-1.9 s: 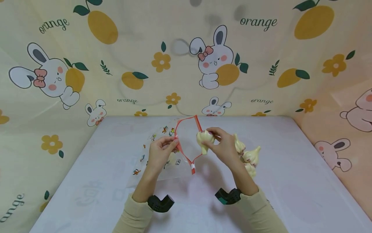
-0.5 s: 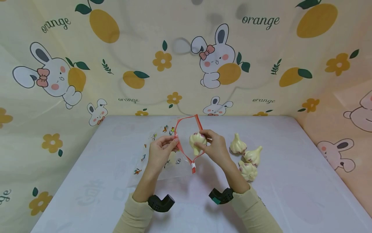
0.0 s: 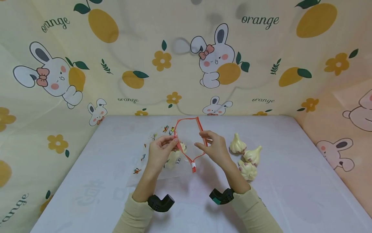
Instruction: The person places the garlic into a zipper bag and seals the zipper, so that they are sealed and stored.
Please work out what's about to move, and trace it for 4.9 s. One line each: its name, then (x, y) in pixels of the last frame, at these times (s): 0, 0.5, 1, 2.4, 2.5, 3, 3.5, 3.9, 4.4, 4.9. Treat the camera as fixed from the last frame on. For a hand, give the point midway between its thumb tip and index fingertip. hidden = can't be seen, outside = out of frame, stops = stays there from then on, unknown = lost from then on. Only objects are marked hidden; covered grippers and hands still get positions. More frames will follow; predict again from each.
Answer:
right hand: (200, 139) (204, 141) (214, 142) (237, 153) (238, 154) (244, 158) (248, 164) (248, 168) (246, 172) (245, 172)

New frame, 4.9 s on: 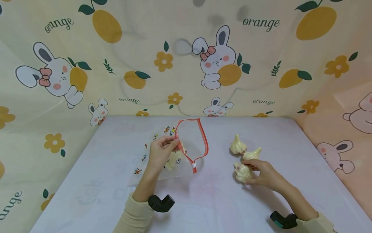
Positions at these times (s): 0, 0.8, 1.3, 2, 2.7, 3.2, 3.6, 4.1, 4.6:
garlic bulb: (244, 172) (241, 171) (238, 169) (232, 161) (224, 154) (217, 150) (212, 149) (205, 147) (200, 146)
right hand: (246, 173) (244, 171) (242, 168) (236, 160) (228, 153) (222, 150) (218, 148) (211, 146) (206, 145)

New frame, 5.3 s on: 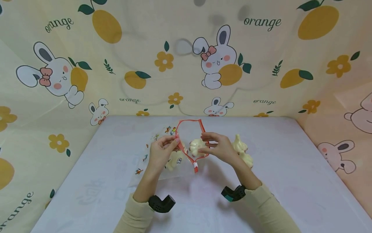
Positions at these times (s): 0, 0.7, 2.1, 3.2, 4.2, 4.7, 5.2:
right hand: (204, 142) (215, 146) (207, 144) (222, 144) (244, 146) (248, 151) (249, 155)

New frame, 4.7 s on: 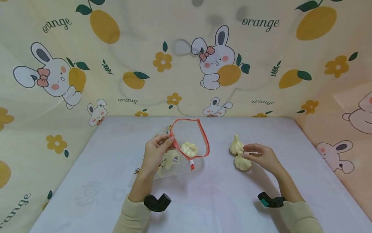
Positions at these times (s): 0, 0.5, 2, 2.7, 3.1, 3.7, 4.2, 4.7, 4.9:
garlic bulb: (242, 162) (242, 162) (242, 161) (242, 159) (241, 156) (236, 151) (231, 147) (226, 144) (224, 143)
right hand: (247, 151) (248, 155) (247, 161) (248, 159) (246, 157) (242, 152) (237, 147) (232, 144) (230, 143)

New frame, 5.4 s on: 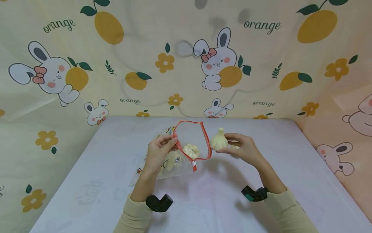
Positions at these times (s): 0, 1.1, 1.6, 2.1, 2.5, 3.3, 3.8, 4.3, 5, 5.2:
garlic bulb: (219, 142) (200, 146) (194, 145) (187, 143) (188, 142) (172, 157) stops
right hand: (224, 144) (205, 147) (197, 147) (195, 144) (197, 146) (208, 149) (219, 147) (229, 144) (237, 140) (240, 139)

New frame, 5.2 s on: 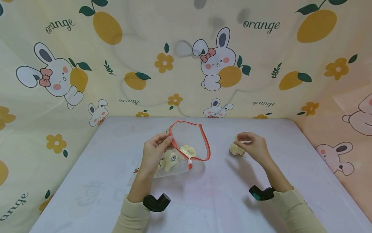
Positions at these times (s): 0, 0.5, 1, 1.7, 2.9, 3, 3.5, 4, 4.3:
garlic bulb: (237, 149) (237, 149) (237, 148) (237, 147) (235, 148) (235, 148) (236, 146) (234, 144) (231, 143)
right hand: (239, 139) (243, 139) (244, 141) (243, 146) (240, 149) (240, 148) (240, 147) (239, 145) (236, 144)

